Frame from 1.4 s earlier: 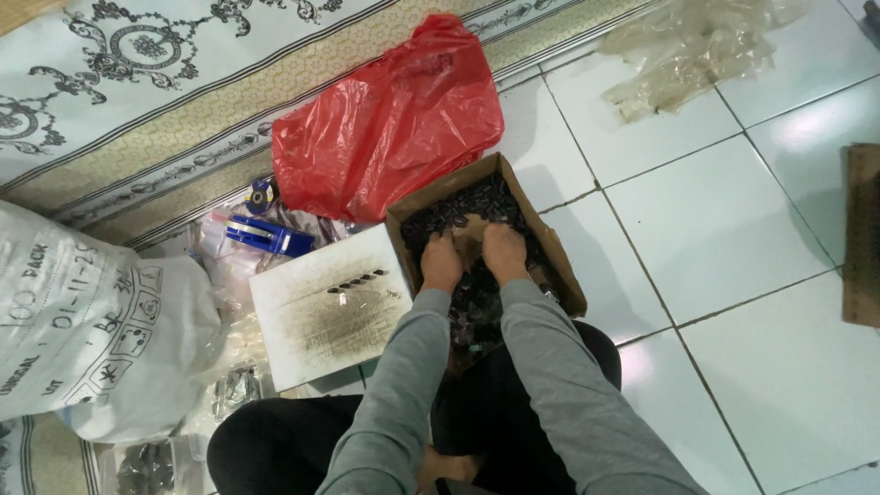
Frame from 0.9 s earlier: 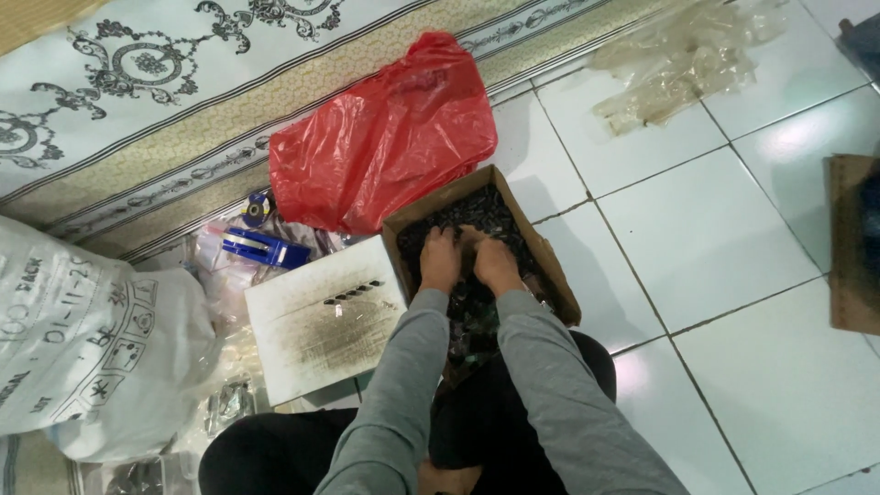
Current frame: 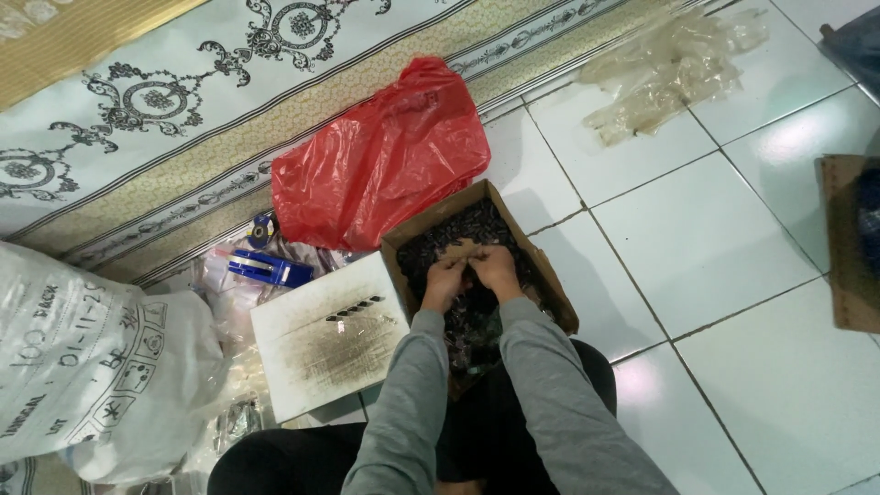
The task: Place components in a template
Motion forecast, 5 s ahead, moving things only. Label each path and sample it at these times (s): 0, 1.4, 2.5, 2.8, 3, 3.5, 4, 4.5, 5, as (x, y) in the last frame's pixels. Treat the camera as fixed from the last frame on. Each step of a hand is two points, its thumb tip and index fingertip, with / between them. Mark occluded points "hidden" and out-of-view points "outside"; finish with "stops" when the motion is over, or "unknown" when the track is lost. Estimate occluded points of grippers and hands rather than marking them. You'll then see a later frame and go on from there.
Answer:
small black component: (466, 261) (458, 275) (461, 267) (463, 270) (465, 269) (467, 267) (462, 270) (466, 272) (460, 287)
left hand: (466, 260)/(464, 261) (460, 268)/(460, 273) (461, 262)/(462, 263) (462, 266)/(463, 266) (465, 264)/(468, 266) (461, 262)/(463, 265) (458, 266)/(460, 268) (465, 270)/(460, 270) (469, 284)/(466, 284)
right hand: (471, 258)/(473, 258) (458, 274)/(466, 266) (458, 265)/(466, 258) (459, 269)/(468, 263) (461, 268)/(467, 266) (469, 264)/(469, 259) (462, 268)/(463, 262) (466, 266)/(470, 261) (458, 257)/(458, 249)

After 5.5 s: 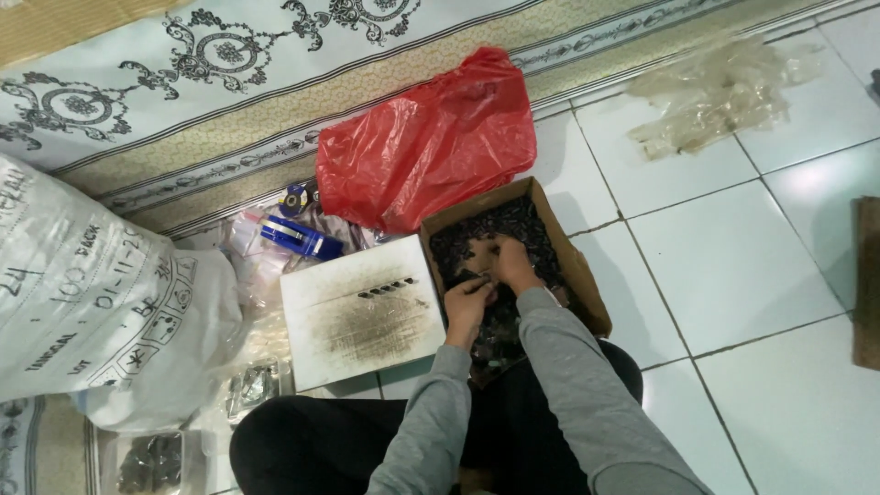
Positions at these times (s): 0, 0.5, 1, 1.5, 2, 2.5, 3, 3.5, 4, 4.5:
small black component: (481, 285) (483, 288) (479, 297) (483, 300) (490, 259) (492, 267) (486, 273) (487, 273) (486, 274) (479, 280)
left hand: (492, 282)/(487, 279) (488, 292)/(489, 286) (483, 305)/(482, 297) (489, 300)/(488, 291) (484, 262)/(487, 257) (486, 269)/(489, 264) (478, 280)/(481, 273) (481, 284)/(482, 275) (479, 282)/(483, 273) (467, 293)/(472, 282)
right hand: (491, 252)/(489, 246) (497, 260)/(502, 252) (503, 263)/(502, 255) (499, 247)/(499, 246) (498, 251)/(499, 248) (493, 268)/(495, 272) (485, 282)/(485, 287) (482, 279)/(484, 285) (486, 280)/(488, 280) (480, 289)/(480, 282)

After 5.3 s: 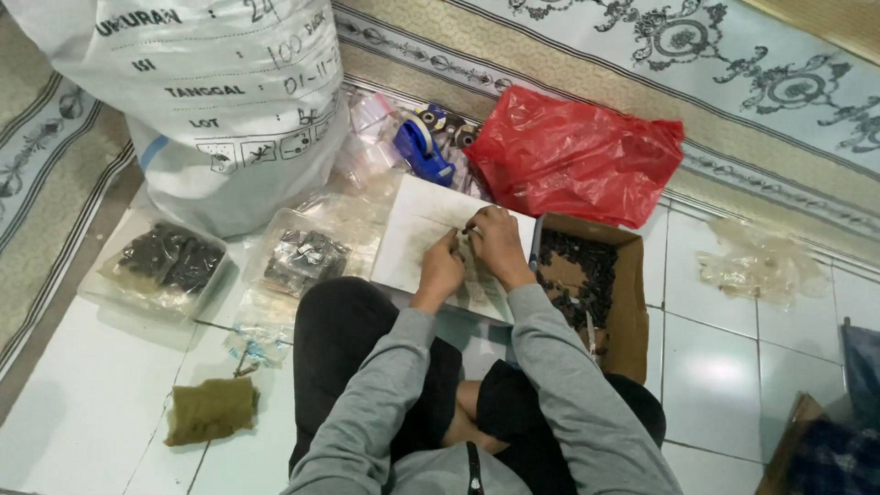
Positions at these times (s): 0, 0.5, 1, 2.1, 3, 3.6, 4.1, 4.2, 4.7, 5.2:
small black component: hidden hidden hidden hidden (568, 259) (568, 272) (575, 269) (574, 268) (585, 271) (583, 279)
left hand: (454, 254)/(455, 231) (455, 252)/(453, 230) (456, 251)/(455, 232) (552, 267)/(547, 274) (567, 263)/(561, 256) (561, 267)/(559, 264) (570, 267)/(564, 262) (569, 266)/(565, 262) (581, 269)/(579, 266) (585, 276)/(583, 274)
right hand: (471, 233)/(471, 229) (466, 234)/(466, 232) (466, 237)/(464, 230) (570, 287)/(566, 282) (570, 288)/(562, 291) (569, 273)/(566, 273) (574, 272)/(577, 265) (575, 271)/(576, 265) (584, 272)/(583, 266) (578, 281)/(578, 277)

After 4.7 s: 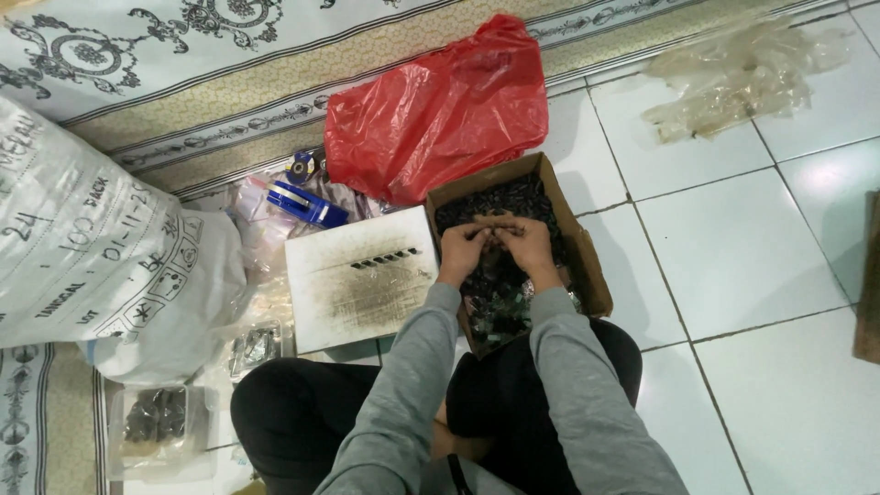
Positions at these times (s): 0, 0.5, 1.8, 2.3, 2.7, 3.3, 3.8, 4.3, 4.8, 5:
small black component: (492, 231) (497, 240) (501, 234) (498, 224) (425, 233) (331, 268) (333, 270) (340, 265) stops
left hand: (488, 231)/(489, 227) (493, 237)/(495, 234) (500, 232)/(500, 226) (498, 221)/(502, 214) (417, 240)/(419, 227) (323, 289)/(320, 270) (320, 287)/(327, 274) (315, 293)/(314, 273) (455, 265)/(465, 254) (454, 242)/(460, 230)
right hand: (499, 230)/(498, 222) (503, 238)/(505, 233) (506, 233)/(505, 232) (497, 222)/(501, 222) (432, 234)/(435, 228) (344, 264)/(343, 259) (347, 265)/(348, 259) (348, 265)/(342, 249) (496, 253)/(502, 245) (477, 252)/(479, 249)

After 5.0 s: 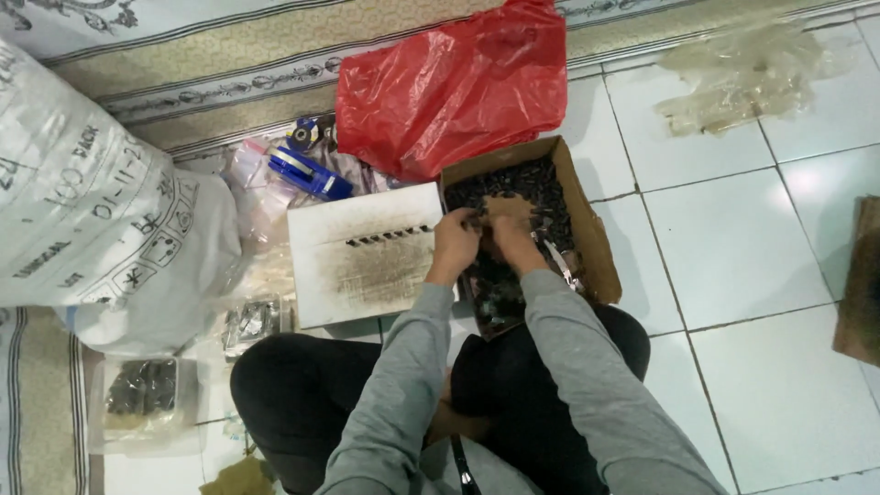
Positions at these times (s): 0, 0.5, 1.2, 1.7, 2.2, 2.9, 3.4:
small black component: hidden (487, 210) (496, 215) (499, 222) (507, 216) (504, 227) (494, 250)
left hand: (470, 222)/(475, 210) (486, 211)/(485, 205) (497, 215)/(497, 202) (493, 218)/(497, 218) (502, 214)/(506, 208) (502, 226)/(505, 220) (489, 254)/(488, 242)
right hand: (488, 234)/(490, 231) (491, 210)/(494, 206) (502, 218)/(505, 213) (514, 215)/(521, 211) (510, 217)/(512, 218) (515, 224)/(514, 223) (504, 246)/(499, 250)

